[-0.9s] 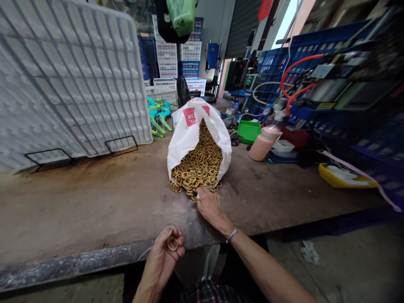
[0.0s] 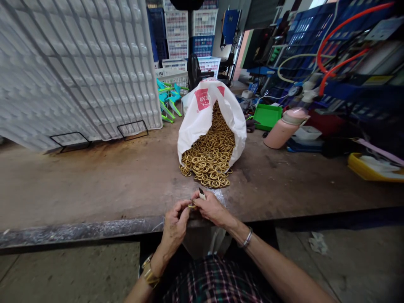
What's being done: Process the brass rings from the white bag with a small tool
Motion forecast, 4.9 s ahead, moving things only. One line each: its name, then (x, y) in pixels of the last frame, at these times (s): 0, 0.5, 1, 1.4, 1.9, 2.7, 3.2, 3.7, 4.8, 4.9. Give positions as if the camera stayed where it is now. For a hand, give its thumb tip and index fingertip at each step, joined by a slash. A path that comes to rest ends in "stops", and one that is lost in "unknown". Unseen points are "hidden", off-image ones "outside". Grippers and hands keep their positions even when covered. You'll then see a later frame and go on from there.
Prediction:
small metal hand tool: (202, 194) (199, 201) (199, 198) (191, 209) (191, 208) (191, 207) (203, 193) (216, 186) stops
brass ring: (192, 205) (190, 206) (190, 206) (188, 207) (188, 207) (188, 207) (182, 207) (176, 211) (181, 217) (181, 217)
left hand: (190, 207)/(193, 204) (190, 205)/(191, 210) (188, 206)/(190, 214) (187, 204)/(188, 210) (188, 203)/(187, 210) (190, 205)/(189, 214) (183, 206)/(185, 214) (179, 203)/(179, 202) (187, 202)/(184, 207) (188, 203)/(185, 207)
right hand: (193, 200)/(192, 201) (190, 200)/(191, 209) (192, 199)/(193, 209) (195, 212)/(190, 210) (197, 210)/(192, 206) (197, 211)/(192, 207) (207, 197)/(203, 192) (217, 189)/(216, 186) (221, 191)/(214, 183) (221, 190)/(213, 183)

